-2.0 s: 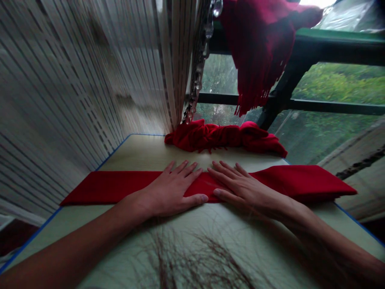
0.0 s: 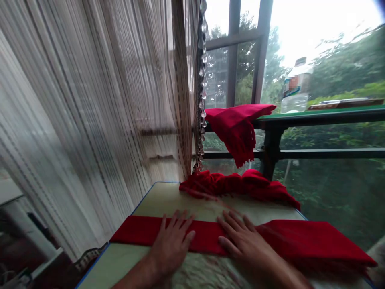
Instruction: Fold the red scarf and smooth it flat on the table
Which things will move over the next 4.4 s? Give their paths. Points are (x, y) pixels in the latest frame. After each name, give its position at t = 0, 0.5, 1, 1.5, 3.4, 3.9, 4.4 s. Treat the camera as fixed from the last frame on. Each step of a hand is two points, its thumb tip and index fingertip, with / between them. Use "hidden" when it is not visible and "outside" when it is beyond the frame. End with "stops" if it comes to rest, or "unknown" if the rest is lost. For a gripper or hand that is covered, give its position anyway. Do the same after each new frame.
left hand: (192, 234)/(194, 217) (127, 212)/(131, 202) (170, 230)/(172, 213) unknown
right hand: (217, 239)/(216, 218) (217, 238)/(216, 218) (217, 238)/(215, 218) (218, 238)/(214, 216) (320, 216)/(325, 225) (325, 220)/(342, 230) (342, 209)/(332, 206)

